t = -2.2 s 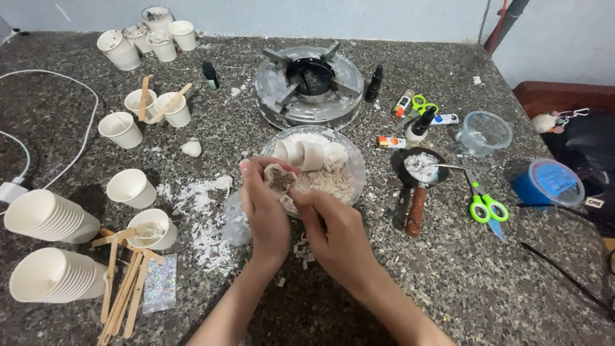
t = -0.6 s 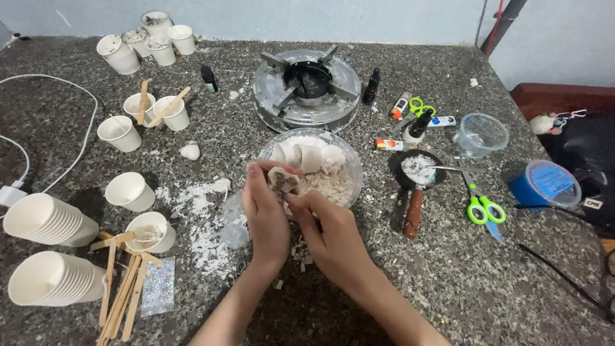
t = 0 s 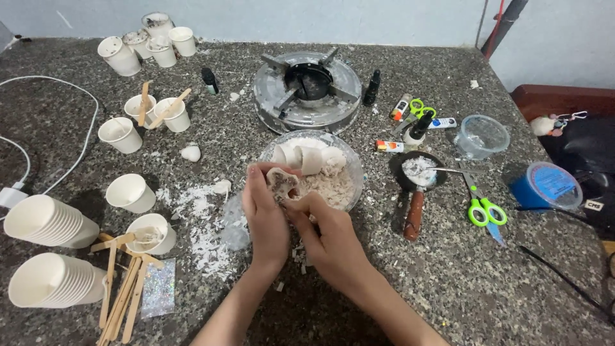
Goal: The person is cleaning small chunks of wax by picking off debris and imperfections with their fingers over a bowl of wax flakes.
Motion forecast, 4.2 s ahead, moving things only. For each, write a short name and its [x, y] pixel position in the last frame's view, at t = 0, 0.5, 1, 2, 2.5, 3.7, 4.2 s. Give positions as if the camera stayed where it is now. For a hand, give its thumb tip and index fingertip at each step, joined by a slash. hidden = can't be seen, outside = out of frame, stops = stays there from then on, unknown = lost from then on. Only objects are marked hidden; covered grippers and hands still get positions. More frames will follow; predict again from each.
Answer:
white wax chunk with dark specks: [283, 183] [284, 183] [287, 182] [306, 162] [310, 161] [308, 169] [312, 172]
small metal blade: [282, 200] [286, 197] [294, 191] [320, 168] [320, 173] [322, 174] [324, 169]
left hand: [254, 168]/[290, 172] [261, 168]/[292, 171] [264, 162]/[299, 174] [288, 160]/[297, 154] [316, 178]/[303, 144] [309, 180]/[306, 154] [313, 181]/[310, 154]
right hand: [293, 214]/[291, 215] [294, 211]/[296, 216] [309, 197]/[302, 207] [331, 176]/[318, 166] [325, 182]/[322, 155] [333, 177]/[319, 172] [336, 176]/[324, 172]

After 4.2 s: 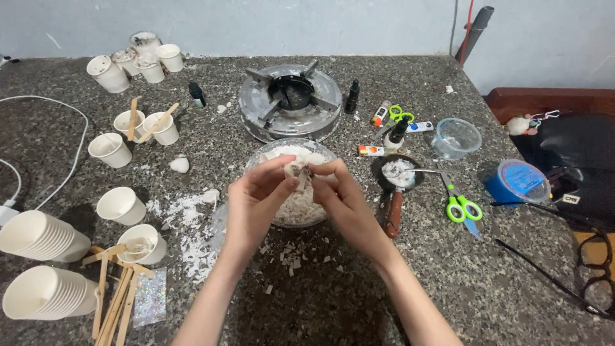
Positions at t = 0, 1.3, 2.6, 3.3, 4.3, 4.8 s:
white wax chunk with dark specks: [296, 175] [296, 171] [289, 165] [297, 173] [287, 168] [293, 174]
left hand: [298, 183]/[293, 158] [309, 186]/[295, 158] [294, 185]/[283, 155] [306, 193]/[298, 159] [294, 185]/[281, 155] [297, 195]/[288, 160]
right hand: [318, 178]/[308, 175] [315, 180]/[306, 165] [311, 182]/[302, 182] [329, 172]/[320, 178] [318, 173]/[316, 185] [312, 178]/[319, 195]

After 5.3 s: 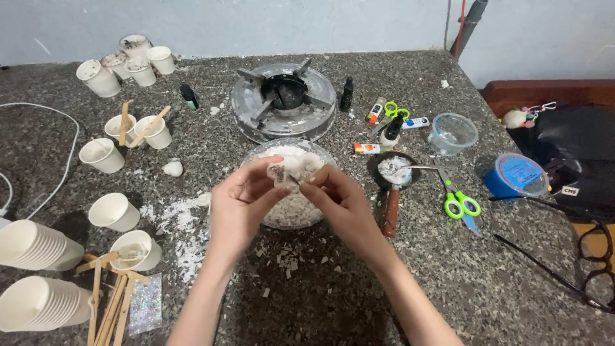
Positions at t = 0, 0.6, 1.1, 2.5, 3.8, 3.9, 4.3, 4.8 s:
left hand: [292, 195]/[279, 158] [282, 193]/[269, 160] [284, 193]/[271, 161] [303, 198]/[299, 177] [286, 196]/[283, 159] [288, 196]/[287, 158] [283, 193]/[282, 157] [280, 194]/[280, 157]
right hand: [301, 182]/[312, 198] [299, 189]/[309, 203] [298, 188]/[308, 203] [310, 176]/[310, 189] [308, 187]/[302, 186] [310, 186]/[304, 185] [307, 193]/[299, 189] [300, 192]/[295, 191]

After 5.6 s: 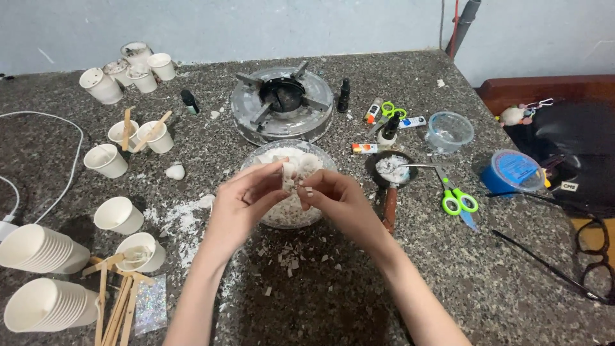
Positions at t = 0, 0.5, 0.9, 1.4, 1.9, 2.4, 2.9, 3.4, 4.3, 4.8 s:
small metal blade: [297, 185] [294, 185] [296, 176] [295, 176] [302, 173] [293, 182] [293, 182] [296, 182] [309, 172] [300, 184]
left hand: [286, 198]/[283, 164] [283, 198]/[280, 162] [290, 197]/[288, 166] [290, 199]/[290, 169] [296, 202]/[295, 173] [291, 200]/[287, 170] [290, 201]/[288, 171] [288, 194]/[289, 166] [296, 193]/[296, 173] [295, 193]/[290, 167]
right hand: [298, 192]/[295, 193] [300, 191]/[293, 191] [310, 178]/[300, 176] [305, 181]/[302, 184] [311, 176]/[309, 179] [302, 185]/[300, 188] [302, 185]/[301, 187] [304, 186]/[304, 191] [318, 175]/[318, 182] [307, 188]/[309, 194]

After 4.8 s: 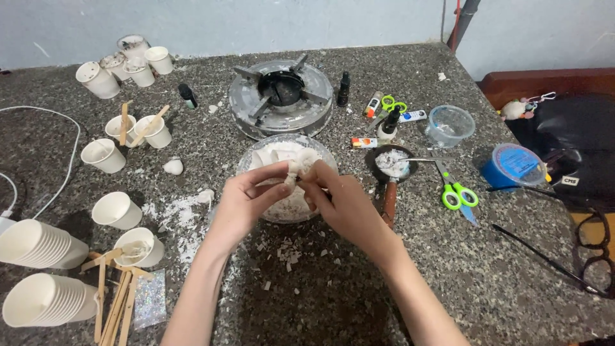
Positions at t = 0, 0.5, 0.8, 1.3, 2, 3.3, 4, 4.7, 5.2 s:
white wax chunk with dark specks: [294, 173] [279, 164] [255, 157] [271, 163] [272, 163] [274, 174] [277, 170] stops
small metal blade: [298, 179] [305, 161] [291, 208] [297, 212] [287, 159] [280, 164] [270, 180] [280, 174] [278, 176]
clear bowl of wax flakes: [286, 179] [286, 179] [286, 179] [284, 195] stops
left hand: [293, 187]/[288, 161] [275, 181]/[265, 156] [256, 166]/[249, 148] [279, 171]/[272, 155] [279, 169]/[273, 150] [283, 181]/[274, 168] stops
right hand: [305, 182]/[307, 188] [311, 167]/[307, 170] [291, 213]/[295, 210] [293, 233]/[304, 229] [292, 152]/[291, 180] [289, 169]/[283, 171] [276, 186]/[274, 156] [283, 176]/[276, 160] [279, 181]/[274, 159]

